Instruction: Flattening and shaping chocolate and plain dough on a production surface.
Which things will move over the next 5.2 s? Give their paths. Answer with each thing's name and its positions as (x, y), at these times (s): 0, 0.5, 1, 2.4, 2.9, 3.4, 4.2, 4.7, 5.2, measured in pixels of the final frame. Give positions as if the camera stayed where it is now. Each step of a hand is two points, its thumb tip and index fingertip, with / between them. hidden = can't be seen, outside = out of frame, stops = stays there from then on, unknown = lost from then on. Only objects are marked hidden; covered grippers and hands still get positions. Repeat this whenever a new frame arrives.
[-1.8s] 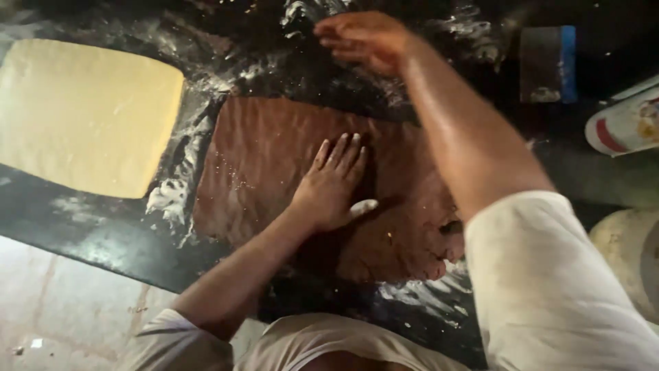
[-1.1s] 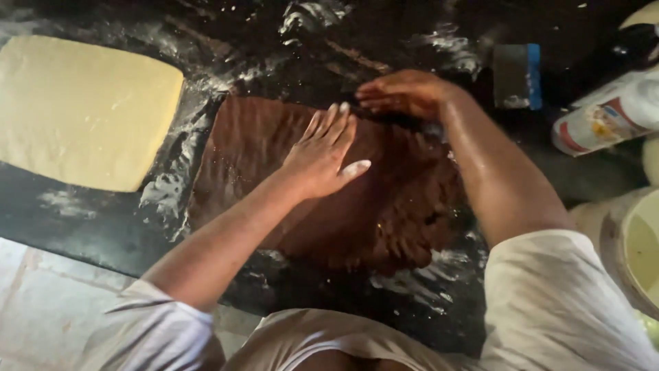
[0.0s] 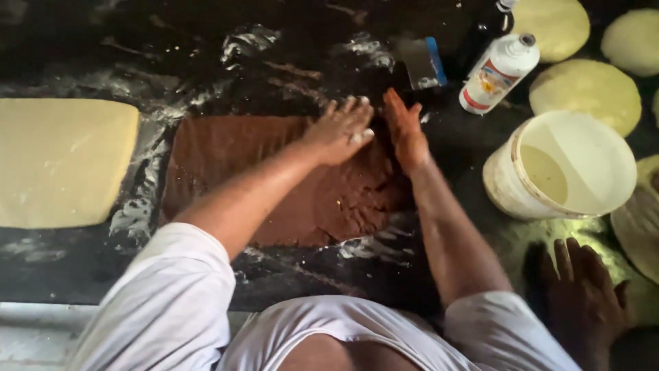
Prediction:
chocolate dough slab: (283, 180) (278, 179) (284, 168) (281, 147) (281, 140) (274, 142) (280, 147) stops
left hand: (368, 138)/(367, 111) (376, 154)/(381, 135) (388, 157)/(395, 137) (382, 217)/(371, 177) (388, 217)/(374, 181) (389, 198)/(381, 157) (395, 154)/(387, 128) (388, 131)/(381, 101) (390, 96)/(385, 68)
right hand: (392, 111)/(376, 90) (419, 131)/(398, 112) (422, 142)/(407, 117) (421, 132)/(401, 112) (419, 128)/(399, 107) (431, 155)/(414, 128) (431, 155)/(420, 132) (429, 160)/(417, 139) (428, 94)/(422, 71)

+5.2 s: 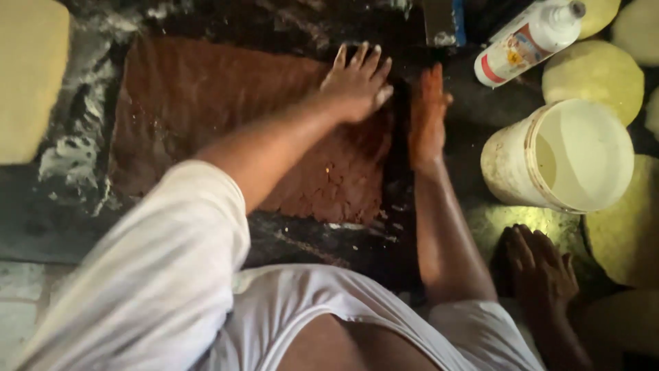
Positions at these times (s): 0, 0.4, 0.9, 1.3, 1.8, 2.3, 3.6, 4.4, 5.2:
chocolate dough slab: (252, 129) (252, 137) (268, 148) (269, 139) (255, 147) (283, 136) (280, 129) (277, 134) (265, 140)
left hand: (392, 88)/(391, 52) (422, 72)/(421, 34) (418, 129)/(416, 92) (411, 167)/(411, 131) (406, 185)/(405, 142) (360, 173)/(359, 134) (386, 234)/(378, 185) (393, 209)/(400, 167) (392, 145)/(400, 107)
right hand: (443, 102)/(434, 67) (432, 120)/(430, 84) (433, 172)/(434, 141) (436, 209)/(426, 170) (442, 221)/(432, 181) (450, 214)/(438, 174) (453, 217)/(432, 176) (442, 215)/(428, 176) (437, 220)/(425, 185)

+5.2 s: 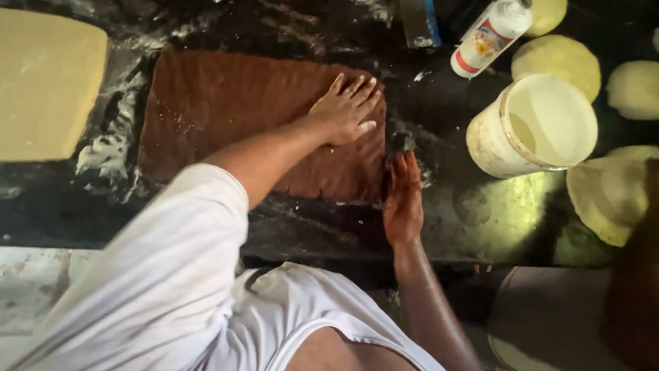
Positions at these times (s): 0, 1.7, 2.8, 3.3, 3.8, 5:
chocolate dough slab: (263, 126) (271, 160) (260, 127) (262, 111) (253, 121) (271, 99)
left hand: (378, 122)/(382, 87) (396, 103)/(393, 76) (399, 145)/(398, 118) (399, 177)/(404, 140) (362, 162)/(353, 124) (244, 123)/(245, 87)
right hand: (421, 182)/(411, 155) (413, 115)/(406, 92) (435, 162)/(431, 138) (449, 169)/(436, 141) (426, 128)/(418, 100) (289, 120)/(303, 88)

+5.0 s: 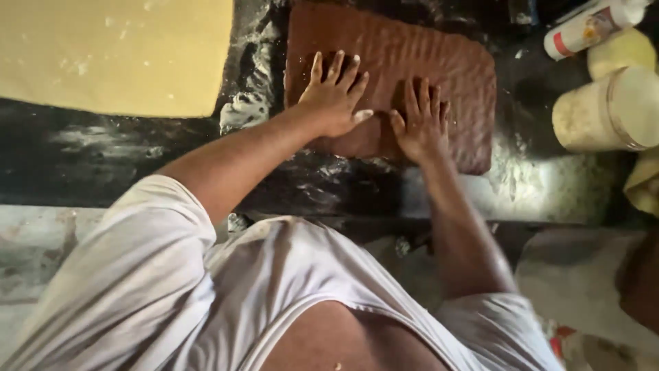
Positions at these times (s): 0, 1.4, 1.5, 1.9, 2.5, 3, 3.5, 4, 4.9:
chocolate dough slab: (389, 88) (367, 104) (359, 104) (384, 129) (412, 140) (421, 137) (424, 124) (434, 136) (424, 114)
left hand: (370, 112)/(367, 71) (344, 141)/(351, 96) (340, 142)/(349, 96) (468, 157)/(483, 134) (535, 205)/(558, 184) (518, 206)/(536, 182) (470, 182)/(489, 162) (447, 176)/(461, 149) (396, 119)/(406, 71)
right hand: (396, 110)/(414, 79) (440, 135)/(465, 110) (466, 151)/(488, 128) (538, 211)/(550, 190) (518, 230)/(540, 223) (511, 231)/(531, 219) (491, 221)/(510, 205) (463, 206)/(486, 192) (386, 185)/(421, 169)

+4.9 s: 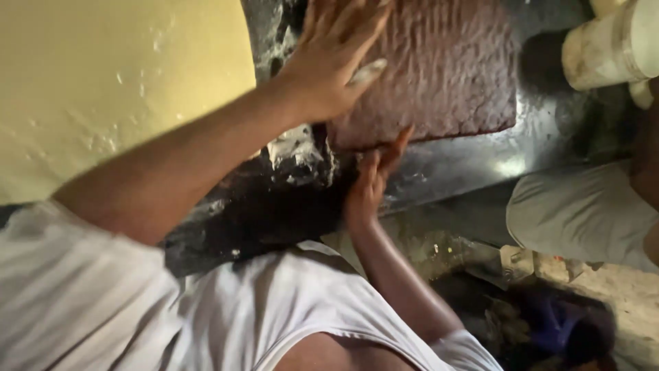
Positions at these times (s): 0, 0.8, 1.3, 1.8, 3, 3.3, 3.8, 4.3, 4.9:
chocolate dough slab: (412, 62) (381, 62) (388, 55) (378, 57) (400, 67) (404, 79) (397, 79) (413, 81) (409, 82)
left hand: (380, 72)/(386, 9) (283, 148)/(279, 98) (271, 120)/(236, 80) (291, 119)/(262, 73) (290, 133)/(262, 94) (291, 137)/(264, 98) (283, 147)/(261, 109) (278, 121)/(256, 85) (254, 66)/(244, 33)
right hand: (376, 151)/(411, 126) (425, 86)/(443, 60) (450, 84)/(458, 52) (459, 51)/(475, 18) (369, 84)/(381, 38) (342, 85)/(353, 34) (302, 103)/(301, 55) (305, 101)/(307, 49) (312, 99)/(312, 51)

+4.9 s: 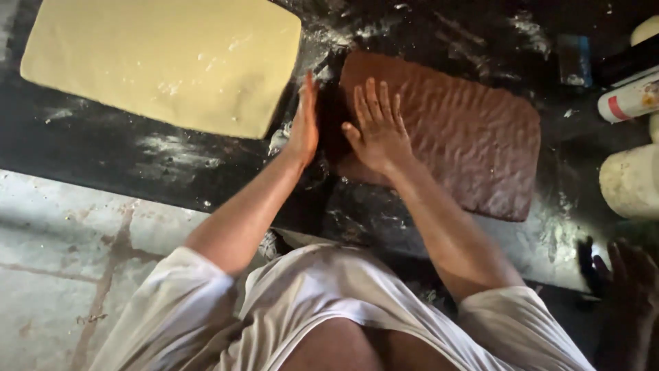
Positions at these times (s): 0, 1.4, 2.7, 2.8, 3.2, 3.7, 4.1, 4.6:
chocolate dough slab: (432, 134) (450, 122) (419, 147) (414, 138) (419, 140) (421, 133) (419, 142) (430, 142)
left hand: (308, 91)/(311, 72) (461, 113)/(465, 81) (538, 33)/(534, 68) (546, 34)/(537, 72) (540, 34)/(526, 74) (512, 36)/(499, 75) (495, 43)/(483, 82) (480, 34)/(466, 70)
right hand: (346, 126)/(357, 93) (462, 109)/(479, 82) (512, 106)/(529, 92) (507, 101)/(538, 84) (510, 100)/(529, 84) (487, 93)/(512, 74) (473, 97)/(496, 76) (455, 102)/(460, 84)

